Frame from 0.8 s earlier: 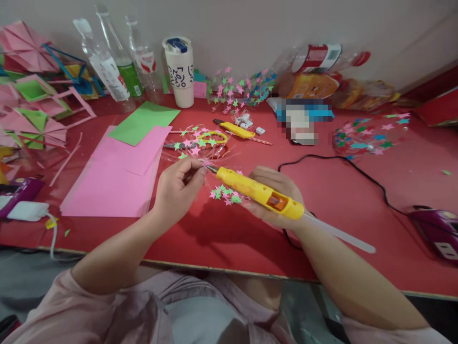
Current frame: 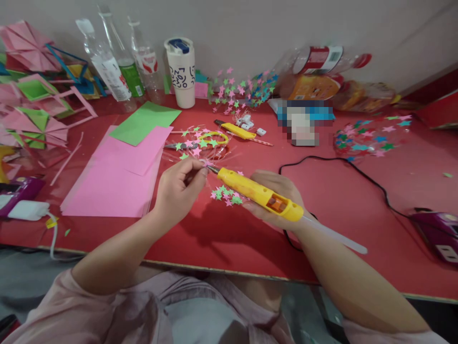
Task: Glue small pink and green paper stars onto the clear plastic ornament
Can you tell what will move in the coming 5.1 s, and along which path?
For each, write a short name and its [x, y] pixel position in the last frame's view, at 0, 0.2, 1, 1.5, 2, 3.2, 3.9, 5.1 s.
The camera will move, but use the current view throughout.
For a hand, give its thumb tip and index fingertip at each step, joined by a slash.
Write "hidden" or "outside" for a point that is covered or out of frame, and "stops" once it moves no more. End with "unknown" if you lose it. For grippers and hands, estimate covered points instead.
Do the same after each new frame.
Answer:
yellow hot glue gun: [259, 193] [259, 193] [265, 185] [262, 166] stops
pink paper star: [207, 164] [207, 165] [217, 178] [224, 186] [227, 191] [227, 157] [224, 165] hidden
clear plastic spoked ornament with stars: [197, 153] [197, 153] [197, 153] [197, 153] [197, 153] [205, 146] [209, 143] [208, 142]
left hand: [204, 170]/[205, 177] [204, 171]/[205, 177] [206, 179]/[211, 182] [220, 186]/[218, 196] [225, 191]/[221, 199] [213, 185]/[220, 177] [211, 182]/[217, 170] [210, 180]/[221, 169]
right hand: [236, 200]/[253, 202] [237, 200]/[253, 202] [245, 189]/[266, 193] [274, 173]/[263, 166] [237, 194]/[234, 193] [231, 157]/[235, 161] [230, 164]/[231, 168] [230, 169]/[224, 177]

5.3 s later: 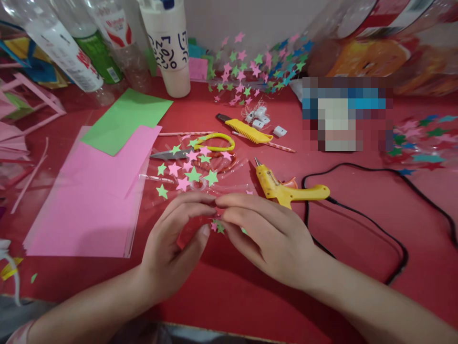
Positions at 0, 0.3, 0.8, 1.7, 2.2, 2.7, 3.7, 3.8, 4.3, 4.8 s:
pink paper star: hidden hidden [210, 214] [204, 211] [206, 212] [209, 215] [206, 216] [205, 216] [205, 212] [196, 209]
left hand: [202, 225]/[217, 215] [206, 221]/[216, 216] [204, 212]/[205, 218] [205, 211]/[203, 219] [205, 211]/[205, 218] [204, 216]/[206, 220] [205, 219]/[199, 224] [205, 217]/[200, 223] [160, 192]/[166, 169] [162, 179]/[165, 160]
right hand: [230, 217]/[222, 227] [225, 217]/[219, 221] [220, 216]/[214, 216] [213, 214]/[209, 219] [213, 214]/[211, 219] [215, 215]/[214, 223] [212, 218]/[210, 217] [211, 218]/[209, 217] [212, 216]/[210, 212] [218, 218]/[210, 210]

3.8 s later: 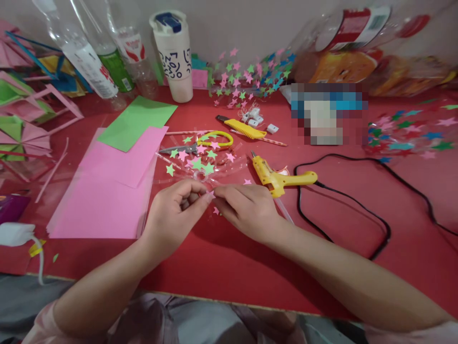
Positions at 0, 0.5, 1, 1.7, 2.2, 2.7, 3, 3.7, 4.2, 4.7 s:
pink paper star: [211, 193] [210, 190] [204, 183] stops
left hand: [211, 193]/[206, 200] [175, 168]/[181, 149] [175, 160]/[179, 145] [184, 168]/[190, 162] [171, 161]/[169, 155] [147, 165]/[152, 180] [130, 144]/[119, 156] [138, 137]/[150, 155] [157, 145]/[159, 149] [176, 168]/[180, 165]
right hand: [216, 195]/[214, 197] [216, 193]/[215, 192] [222, 192]/[216, 183] [200, 208]/[199, 158] [219, 192]/[221, 149] [258, 170]/[257, 151] [260, 173]/[258, 160] [248, 181]/[242, 167] [242, 182]/[235, 178] [213, 183]/[218, 175]

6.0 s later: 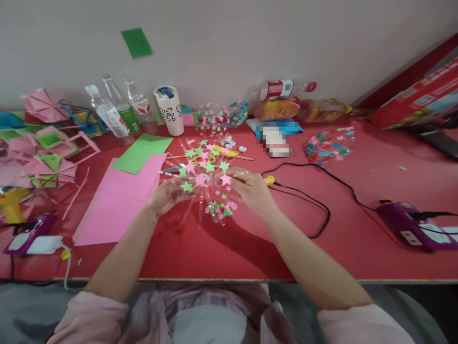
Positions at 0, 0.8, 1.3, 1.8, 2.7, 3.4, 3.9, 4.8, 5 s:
pink paper star: [201, 179] [192, 184] [186, 187] [182, 181] [186, 186] [188, 186] [185, 187] [191, 190] [191, 189]
clear plastic spoked ornament with stars: [203, 180] [189, 179] [195, 181] [196, 181] stops
left hand: [187, 189]/[189, 182] [191, 185]/[190, 172] [195, 188]/[192, 177] [197, 188]/[194, 177] [197, 191]/[196, 182] stops
right hand: [223, 176]/[215, 178] [211, 181]/[205, 179] [207, 184]/[203, 188] [208, 185]/[202, 183] [212, 185]/[204, 186] [210, 186]/[202, 183] [211, 186]/[203, 176] [214, 187]/[215, 194] [212, 186]/[215, 193]

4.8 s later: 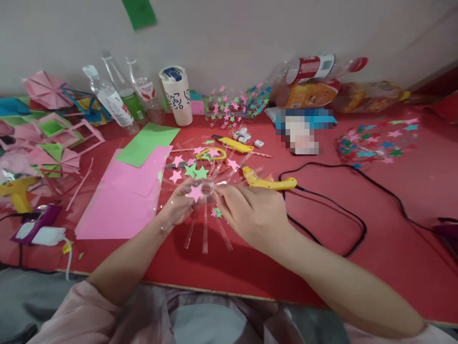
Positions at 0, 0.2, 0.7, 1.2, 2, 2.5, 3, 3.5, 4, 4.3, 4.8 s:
pink paper star: [195, 193] [196, 192] [182, 194] [159, 172] [173, 183] [167, 179] [173, 182] [173, 180] [170, 178] [173, 182] [169, 182]
clear plastic spoked ornament with stars: [206, 187] [205, 185] [201, 184] [194, 180] [203, 184] [201, 184] [204, 186] [203, 184] stops
left hand: [205, 196]/[200, 183] [205, 194]/[200, 181] [198, 190]/[196, 179] [191, 186]/[193, 171] [200, 190]/[202, 177] [197, 188]/[201, 176] [199, 191]/[202, 180] [197, 191]/[200, 179] [195, 189]/[197, 177] stops
right hand: [224, 192]/[224, 200] [221, 191]/[224, 199] [217, 197]/[218, 199] [257, 175]/[251, 178] [221, 188]/[221, 196] [217, 195]/[213, 193] [224, 195]/[218, 194] [224, 201]/[212, 199] [225, 201]/[215, 202] [227, 205]/[216, 208] [232, 204]/[222, 198]

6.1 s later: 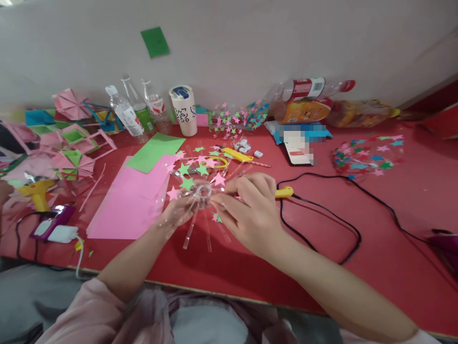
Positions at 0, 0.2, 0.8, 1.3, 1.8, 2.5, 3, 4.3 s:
pink paper star: [164, 186] [162, 185] [165, 185] [165, 190] [170, 192] [167, 195] [173, 206] [185, 200]

